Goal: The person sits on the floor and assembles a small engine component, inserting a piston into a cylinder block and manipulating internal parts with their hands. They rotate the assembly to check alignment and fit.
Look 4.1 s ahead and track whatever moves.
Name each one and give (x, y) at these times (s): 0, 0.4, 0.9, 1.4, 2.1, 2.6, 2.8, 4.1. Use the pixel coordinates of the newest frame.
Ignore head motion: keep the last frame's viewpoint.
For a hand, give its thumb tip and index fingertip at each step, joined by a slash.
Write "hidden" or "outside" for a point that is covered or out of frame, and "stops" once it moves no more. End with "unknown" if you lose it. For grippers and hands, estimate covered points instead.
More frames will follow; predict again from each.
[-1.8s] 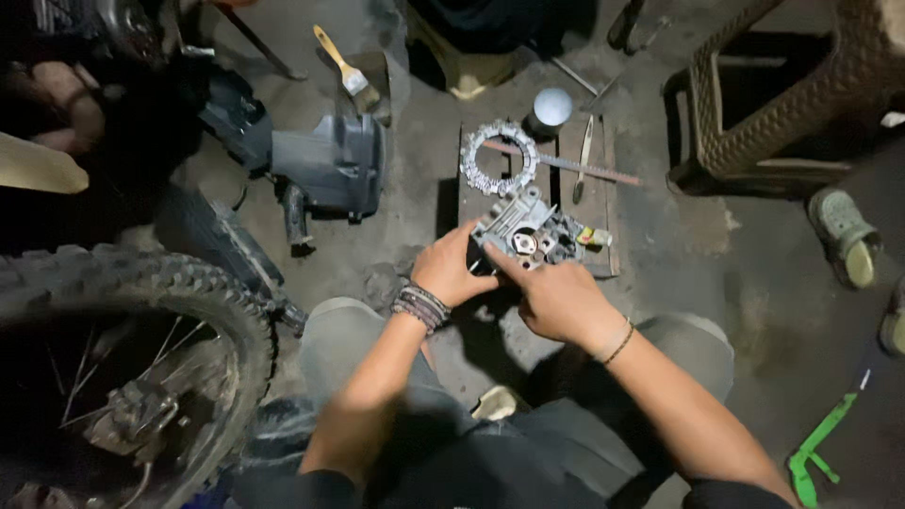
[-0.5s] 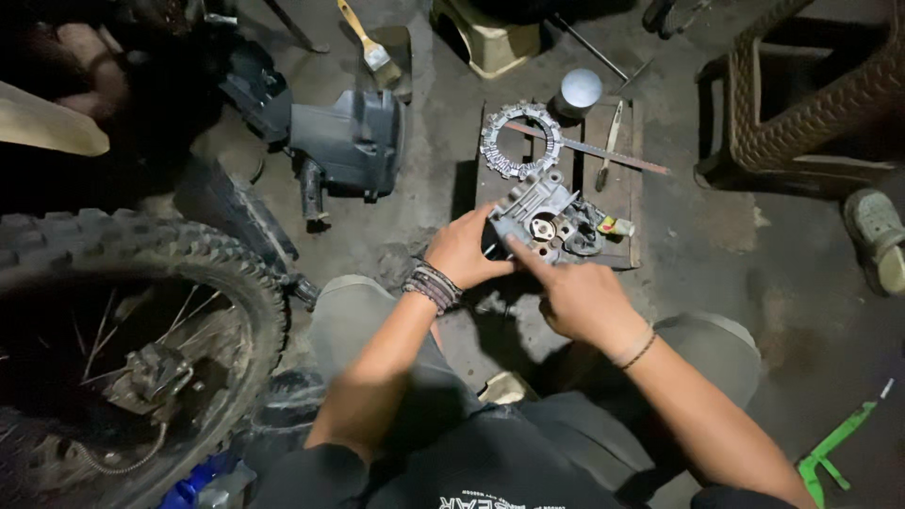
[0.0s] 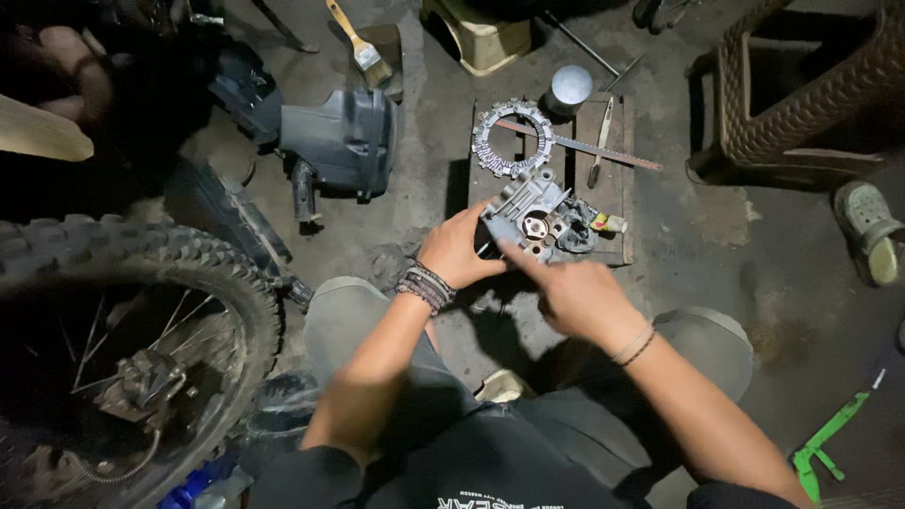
right hand: (547, 305)/(508, 245) (542, 295)/(505, 239) (532, 285)/(497, 227) (545, 291)/(515, 229) (542, 282)/(508, 227) (536, 283)/(504, 226) (534, 289)/(502, 236) (544, 260)/(526, 216)

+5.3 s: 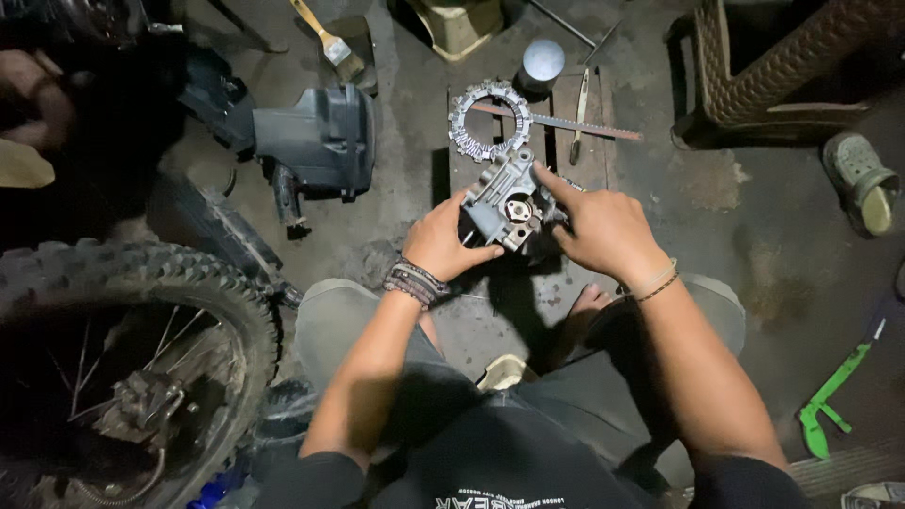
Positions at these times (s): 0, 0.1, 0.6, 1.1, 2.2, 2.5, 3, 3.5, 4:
left hand: (502, 253)/(471, 191) (503, 250)/(470, 191) (500, 251)/(472, 189) (496, 250)/(471, 191) (495, 254)/(473, 200) (499, 252)/(470, 198) (497, 250)/(470, 197) (497, 251)/(470, 194) (484, 242)/(469, 204)
right hand: (559, 233)/(541, 169) (554, 233)/(542, 165) (526, 251)/(519, 181) (517, 236)/(538, 165) (557, 210)/(526, 168) (552, 221)/(524, 186) (520, 244)/(507, 182) (487, 259)/(495, 181) (468, 219)/(505, 161)

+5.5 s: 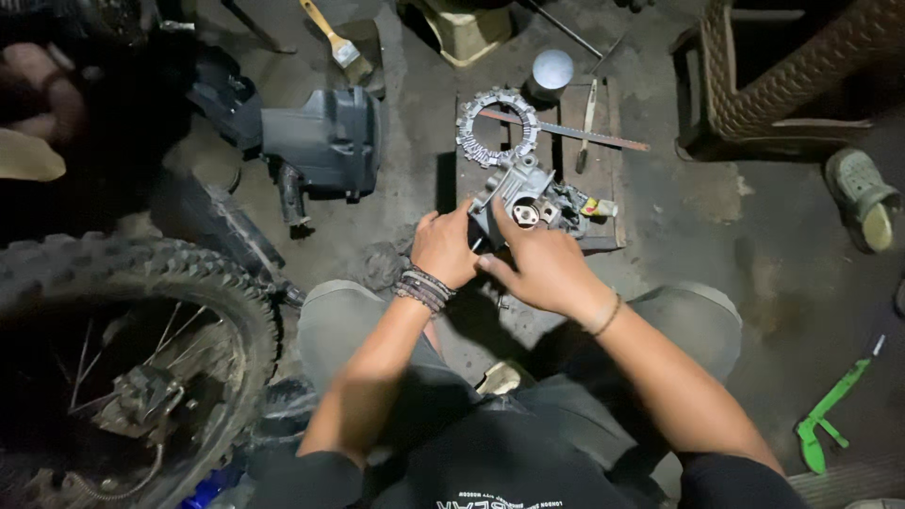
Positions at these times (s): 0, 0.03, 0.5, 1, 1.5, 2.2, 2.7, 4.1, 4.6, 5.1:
right hand: (483, 269)/(493, 204) (487, 263)/(495, 210) (548, 241)/(546, 191) (542, 210)/(542, 188) (543, 245)/(543, 179) (539, 262)/(517, 234) (541, 263)/(504, 232) (477, 234)/(481, 193) (493, 217)/(498, 180) (505, 208)/(509, 175)

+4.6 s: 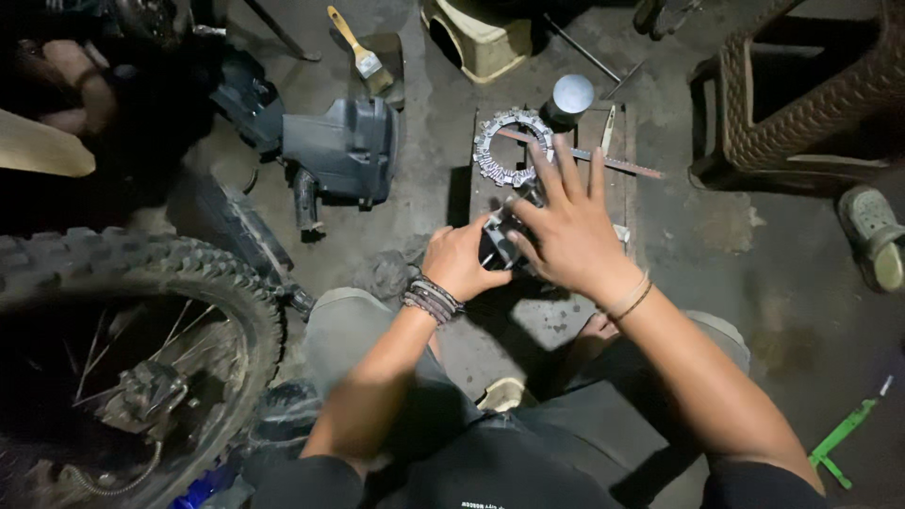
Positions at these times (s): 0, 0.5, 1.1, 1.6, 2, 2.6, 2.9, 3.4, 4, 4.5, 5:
right hand: (507, 238)/(514, 202) (519, 229)/(525, 197) (506, 236)/(525, 200) (525, 217)/(538, 173) (530, 217)/(539, 182) (507, 238)/(521, 202) (506, 221)/(540, 200) (522, 247)/(533, 193) (505, 292)/(508, 237) (511, 314)/(502, 267) (525, 308)/(508, 254)

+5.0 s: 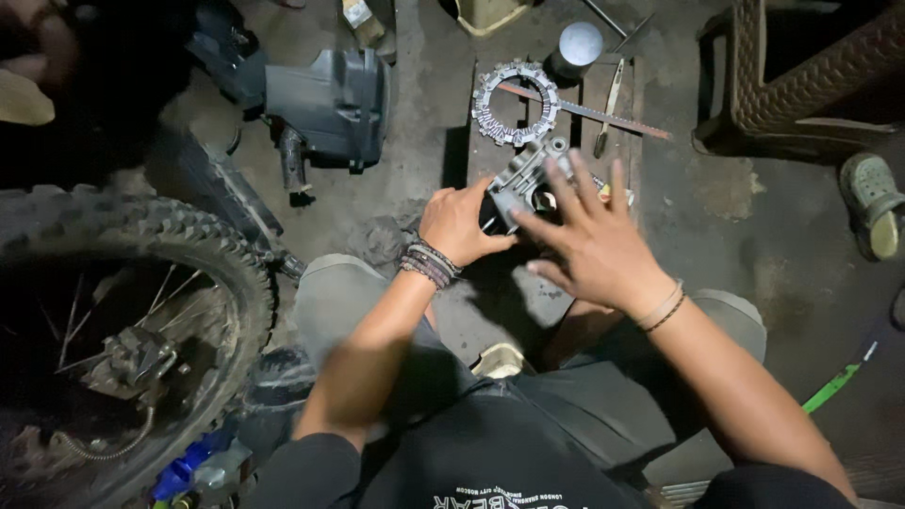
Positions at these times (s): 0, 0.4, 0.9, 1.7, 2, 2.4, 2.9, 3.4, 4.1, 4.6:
right hand: (525, 272)/(509, 216) (527, 256)/(518, 199) (517, 246)/(535, 185) (530, 238)/(557, 169) (548, 210)/(589, 150) (537, 224)/(567, 157) (534, 215)/(549, 167) (551, 195)/(567, 155) (542, 209)/(566, 164) (532, 203)/(566, 157)

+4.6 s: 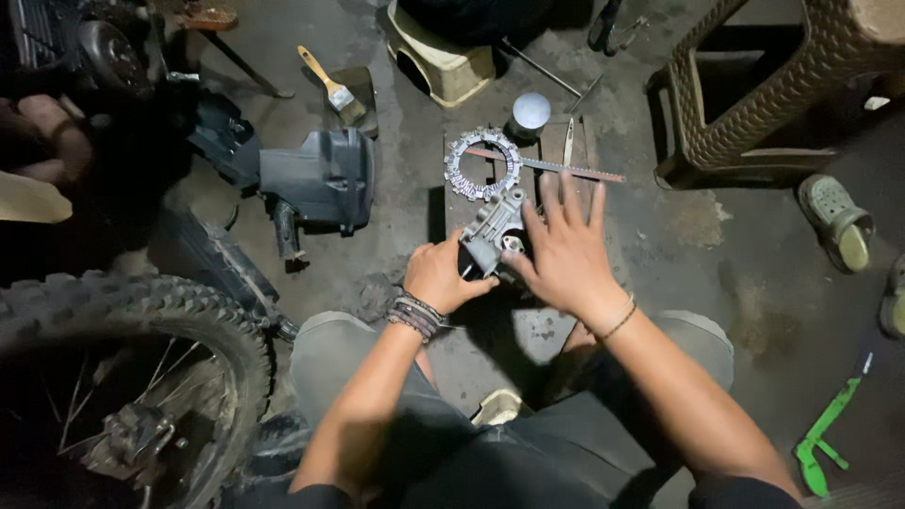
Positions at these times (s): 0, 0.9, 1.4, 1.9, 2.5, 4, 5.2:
right hand: (499, 253)/(526, 209) (498, 263)/(511, 207) (512, 245)/(530, 201) (496, 268)/(523, 215) (511, 255)/(512, 216) (473, 259)/(489, 227) (482, 252)/(495, 211)

